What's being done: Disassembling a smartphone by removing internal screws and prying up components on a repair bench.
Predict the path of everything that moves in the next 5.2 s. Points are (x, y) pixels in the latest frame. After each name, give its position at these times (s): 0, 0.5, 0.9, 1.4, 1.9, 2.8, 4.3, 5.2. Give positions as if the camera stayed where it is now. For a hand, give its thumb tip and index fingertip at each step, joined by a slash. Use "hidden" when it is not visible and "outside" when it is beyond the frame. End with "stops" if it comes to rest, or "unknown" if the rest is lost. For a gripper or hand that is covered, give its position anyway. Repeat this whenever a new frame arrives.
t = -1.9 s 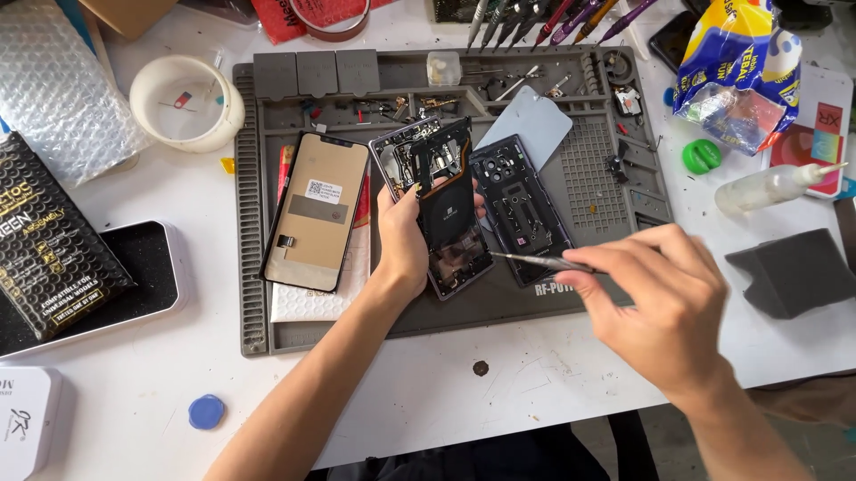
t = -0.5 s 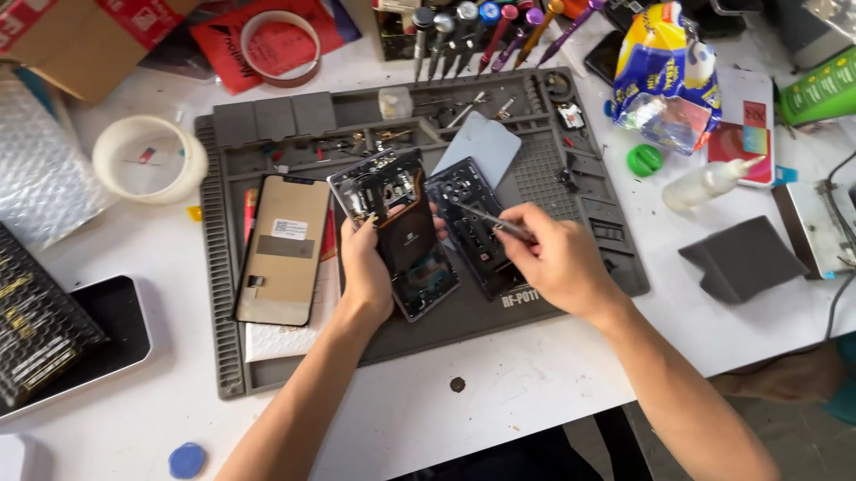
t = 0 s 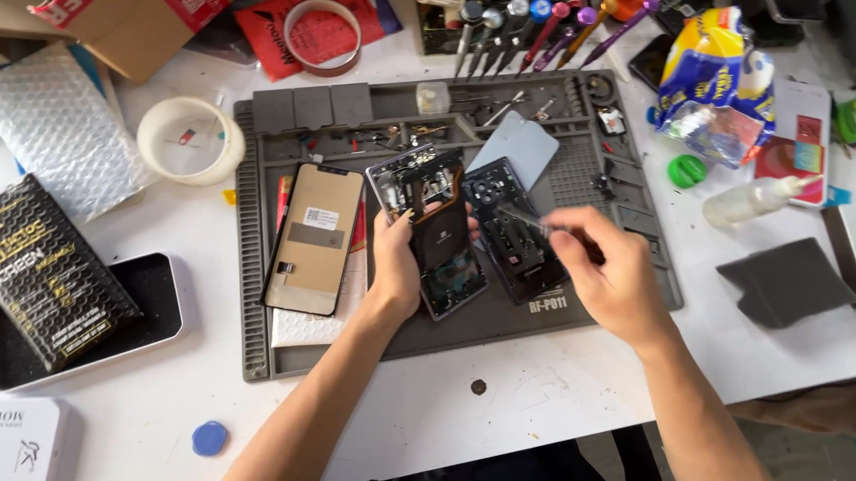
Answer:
slim metal precision screwdriver: (542, 227) (636, 240) (631, 245) (625, 253) (544, 267) (523, 292) (510, 286) (520, 268)
left hand: (440, 206)/(450, 200) (437, 210)/(466, 212) (415, 207)/(472, 206) (413, 212)/(462, 177) (404, 218)/(440, 176) (440, 209)/(451, 202) (443, 202)/(447, 199) (462, 208)/(462, 206)
right hand: (564, 235)/(551, 243) (646, 232)/(651, 230) (545, 265)/(532, 251) (659, 249)/(633, 214) (497, 296)/(504, 284) (482, 293)/(495, 285) (479, 297)/(492, 285) (489, 293)/(494, 292)

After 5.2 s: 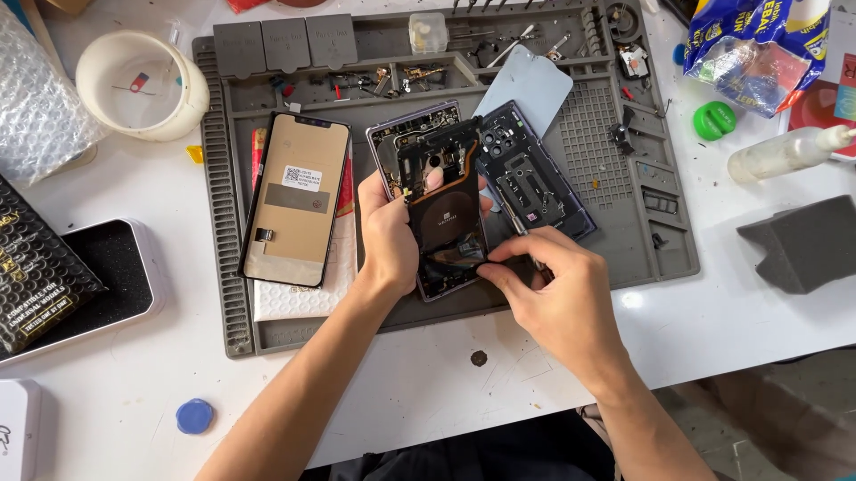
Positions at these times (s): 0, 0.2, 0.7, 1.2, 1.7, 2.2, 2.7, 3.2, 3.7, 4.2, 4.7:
slim metal precision screwdriver: (523, 234) (522, 240) (525, 254) (520, 240) (513, 253) (523, 244) (546, 247) (544, 245) (503, 255) (487, 263) (487, 259)
left hand: (459, 168)/(459, 166) (464, 167)/(463, 167) (474, 172)/(474, 175) (473, 168)/(472, 174) (468, 164)/(464, 172) (453, 165)/(457, 167) (448, 166)/(455, 165) (446, 168)/(451, 163) (455, 167)/(457, 170) (464, 172)/(466, 177) (461, 173)/(467, 181)
right hand: (488, 262)/(494, 262) (489, 261)/(493, 265) (492, 261)/(493, 267) (492, 259)/(495, 267) (503, 264)/(493, 266) (519, 255)/(508, 262) (536, 257)/(519, 260) (509, 263)/(500, 258) (492, 261)/(504, 268) (488, 270)/(503, 272) (480, 274)/(494, 269)

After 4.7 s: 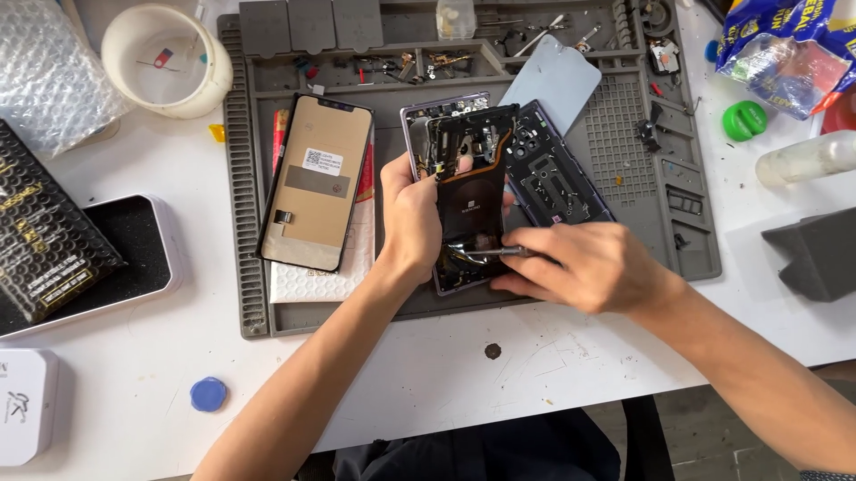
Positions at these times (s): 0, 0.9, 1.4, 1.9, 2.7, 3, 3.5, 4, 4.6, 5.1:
opened smartphone body with black charging coil cover: (456, 194) (455, 189) (427, 174) (424, 176) (420, 177) (419, 176) (432, 178) (434, 183) stops
slim metal precision screwdriver: (512, 251) (527, 256) (535, 267) (537, 280) (508, 269) (517, 277) (521, 277) (511, 278) (502, 285) (500, 290)
left hand: (493, 162)/(498, 171) (488, 155)/(489, 161) (438, 142)/(441, 142) (438, 142)/(440, 140) (422, 149)/(440, 148) (422, 148)/(440, 146) (432, 164)/(453, 149) (454, 151)/(459, 146) (467, 156)/(470, 159) (471, 154)/(471, 161)
right hand: (505, 266)/(519, 262) (536, 289)/(534, 268) (538, 265)/(532, 278) (535, 268)/(525, 284) (515, 289)/(521, 254) (528, 275)/(540, 280) (501, 260)/(491, 242) (492, 251)/(487, 247) (490, 252)/(483, 241) (494, 253)/(492, 246)

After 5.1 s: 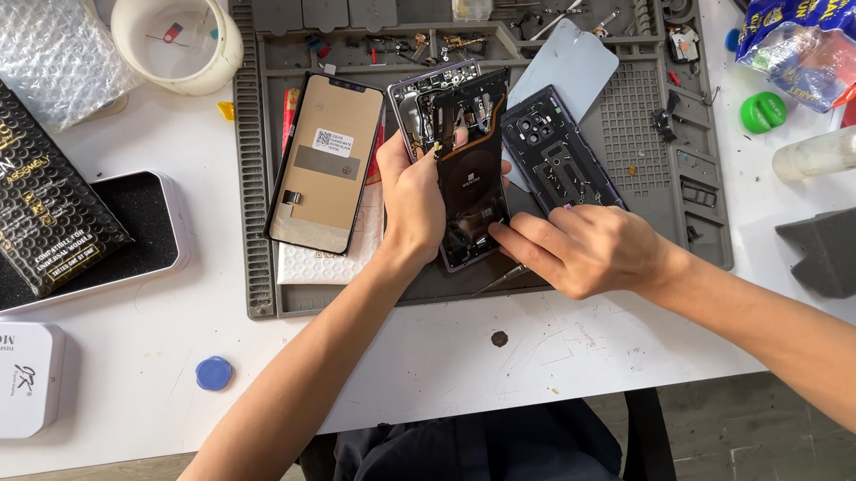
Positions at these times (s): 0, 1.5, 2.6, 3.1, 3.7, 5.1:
left hand: (488, 133)/(488, 140) (491, 133)/(489, 139) (493, 134)/(490, 139) (459, 156)/(469, 151) stops
right hand: (506, 236)/(505, 229) (506, 238)/(501, 231) (513, 235)/(487, 250) (494, 251)/(471, 232) (505, 249)/(480, 245) (525, 293)/(512, 269)

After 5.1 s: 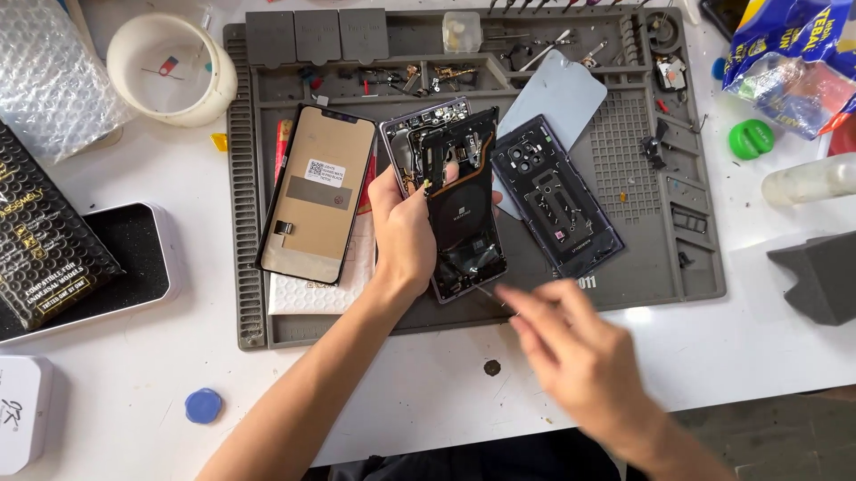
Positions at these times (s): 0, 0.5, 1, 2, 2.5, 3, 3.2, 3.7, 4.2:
slim metal precision screwdriver: (506, 305) (498, 306) (487, 300) (496, 295) (498, 299) (537, 275) (537, 271) (536, 273) (575, 228)
right hand: (514, 322)/(501, 299) (527, 312)/(495, 294) (510, 298)/(488, 295) (524, 298)/(488, 287) (524, 306)/(499, 296) (500, 283)/(510, 253) (495, 284)/(512, 264) (500, 285)/(519, 265) (516, 239)/(510, 210)

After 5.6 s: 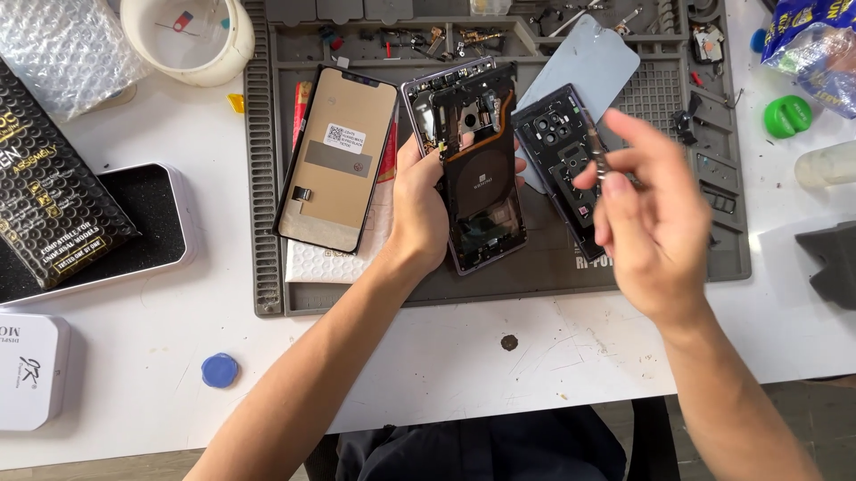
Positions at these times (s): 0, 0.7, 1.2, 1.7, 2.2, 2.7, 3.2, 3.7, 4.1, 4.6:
opened smartphone body with black charging coil cover: (464, 166) (456, 158) (456, 164) (451, 158) (448, 159) (437, 162) (430, 161) stops
slim metal precision screwdriver: (598, 158) (512, 274) (534, 271) (483, 278) (458, 282) (499, 275) (486, 263) (494, 265) hidden hidden
left hand: (459, 155)/(498, 135) (453, 146)/(491, 133) (461, 136)/(481, 135) (467, 142)/(476, 132) (465, 138)/(489, 141) (450, 137)/(461, 135) (427, 146)/(434, 134) (437, 144)/(440, 126) (449, 151)/(445, 124) (441, 155)/(457, 127)
right hand: (625, 180)/(617, 138) (517, 277)/(527, 278) (497, 288)/(510, 272) (474, 268)/(478, 270) (455, 279)/(462, 280) (491, 265)/(491, 273) (483, 266)/(490, 267) (499, 272)/(503, 272) (494, 277)/(519, 250) (540, 266)/(551, 280)

